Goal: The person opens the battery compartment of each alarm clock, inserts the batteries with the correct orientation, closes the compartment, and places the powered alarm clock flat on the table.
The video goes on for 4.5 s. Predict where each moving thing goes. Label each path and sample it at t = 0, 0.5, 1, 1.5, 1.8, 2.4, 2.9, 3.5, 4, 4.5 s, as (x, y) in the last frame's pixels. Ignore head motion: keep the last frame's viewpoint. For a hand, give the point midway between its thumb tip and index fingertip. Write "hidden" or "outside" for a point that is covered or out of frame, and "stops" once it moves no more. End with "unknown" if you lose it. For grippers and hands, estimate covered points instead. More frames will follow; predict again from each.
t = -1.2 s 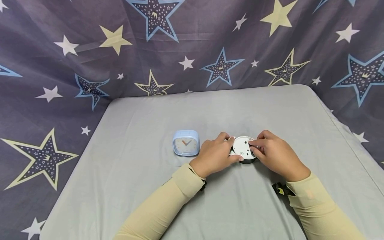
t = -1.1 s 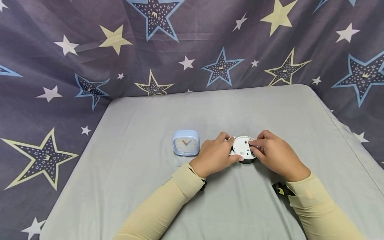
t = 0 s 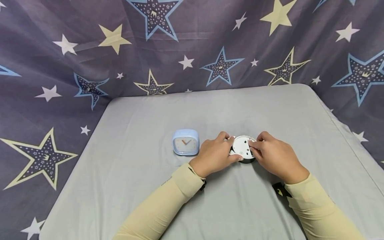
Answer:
right hand: (245, 145) (250, 140) (258, 137) (261, 139) (264, 140) (264, 141) (264, 141) (264, 142) (262, 143) (261, 144)

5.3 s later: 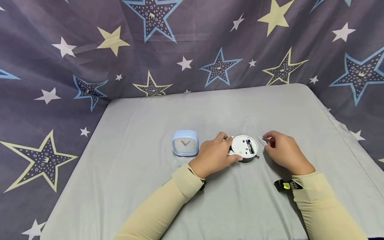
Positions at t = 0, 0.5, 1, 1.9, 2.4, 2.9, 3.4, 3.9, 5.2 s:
white battery cover: (263, 141) (262, 142) (260, 139) (257, 137) (256, 138) (254, 141) (251, 144) stops
right hand: (260, 142) (256, 143) (257, 141) (253, 137) (253, 137) (250, 140) (247, 145) stops

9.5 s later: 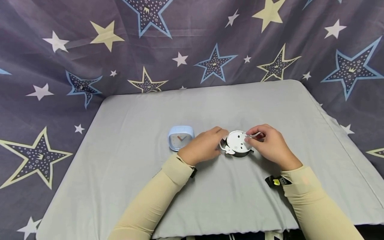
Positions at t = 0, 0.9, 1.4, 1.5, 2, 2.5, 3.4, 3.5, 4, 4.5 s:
left hand: (219, 142) (221, 146) (228, 140) (229, 138) (232, 133) (231, 129) (232, 122) (233, 122) (234, 121) (219, 118)
right hand: (241, 137) (243, 137) (245, 133) (245, 133) (244, 132) (244, 131) (249, 129) stops

